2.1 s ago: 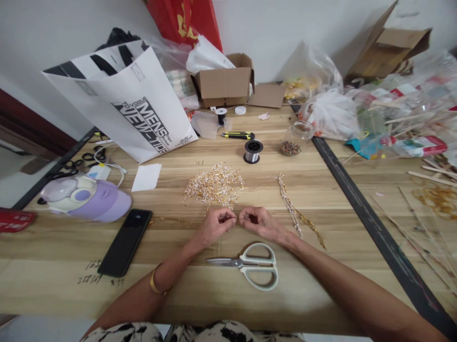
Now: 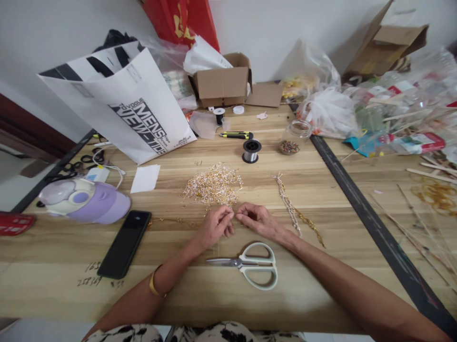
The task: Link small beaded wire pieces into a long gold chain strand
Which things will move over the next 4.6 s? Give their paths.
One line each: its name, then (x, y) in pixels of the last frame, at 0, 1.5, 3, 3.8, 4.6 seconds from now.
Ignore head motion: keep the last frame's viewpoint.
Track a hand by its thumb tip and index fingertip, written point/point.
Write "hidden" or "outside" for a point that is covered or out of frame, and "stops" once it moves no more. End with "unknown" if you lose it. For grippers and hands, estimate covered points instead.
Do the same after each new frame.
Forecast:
left hand: (236, 215)/(234, 220) (239, 228)/(239, 230) (240, 212)/(236, 220) (228, 204)/(228, 209) (227, 210)/(227, 210)
right hand: (238, 217)/(239, 221) (245, 217)/(248, 217) (240, 217)/(243, 220) (241, 215)/(242, 217) (242, 210)/(244, 211)

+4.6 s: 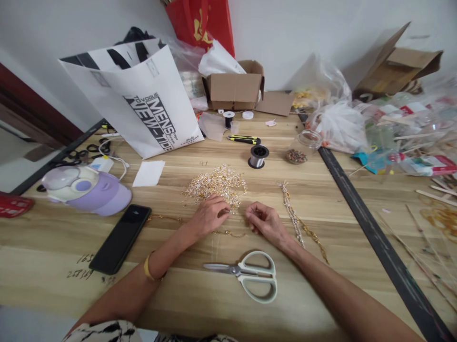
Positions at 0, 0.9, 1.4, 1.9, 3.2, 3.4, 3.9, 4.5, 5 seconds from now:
left hand: (229, 213)/(229, 214) (231, 207)/(234, 208) (231, 206)/(231, 208) (229, 205)/(232, 207) (224, 200)/(225, 203) (225, 200)/(226, 202) (224, 200)/(227, 200) stops

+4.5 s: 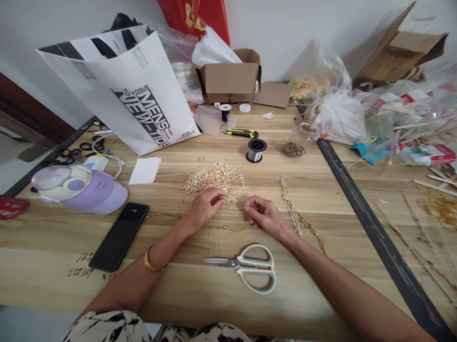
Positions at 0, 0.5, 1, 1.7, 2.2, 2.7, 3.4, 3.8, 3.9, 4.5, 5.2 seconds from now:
thin gold beaded chain strand: (178, 216) (178, 216) (178, 215) (181, 217) (183, 217) stops
small beaded wire piece: hidden hidden hidden hidden hidden (234, 198) (240, 206) (241, 206) (241, 206) (243, 207) (238, 202)
left hand: (223, 199)/(227, 197) (223, 199)/(227, 198) (223, 198)/(228, 199) (234, 203)/(234, 205) (236, 200)/(235, 204) (235, 198)/(233, 198) (241, 208)/(238, 207) (243, 209)/(240, 209) (242, 209)/(241, 208) (243, 211)/(244, 214) (240, 204)/(237, 205)

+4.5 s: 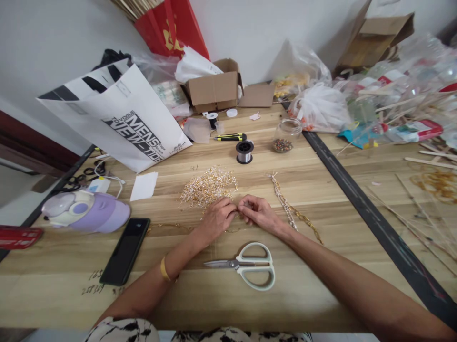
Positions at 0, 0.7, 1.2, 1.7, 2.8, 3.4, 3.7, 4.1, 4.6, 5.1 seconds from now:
left hand: (237, 212)/(238, 216) (232, 206)/(230, 207) stops
right hand: (238, 208)/(241, 210) (238, 208)/(241, 211) (237, 209)/(240, 212) (237, 213)/(239, 214) (237, 213)/(239, 215) (237, 214)/(238, 215) (236, 213)/(238, 214) (236, 213)/(237, 214) (237, 212)/(237, 216) (236, 214)/(236, 219)

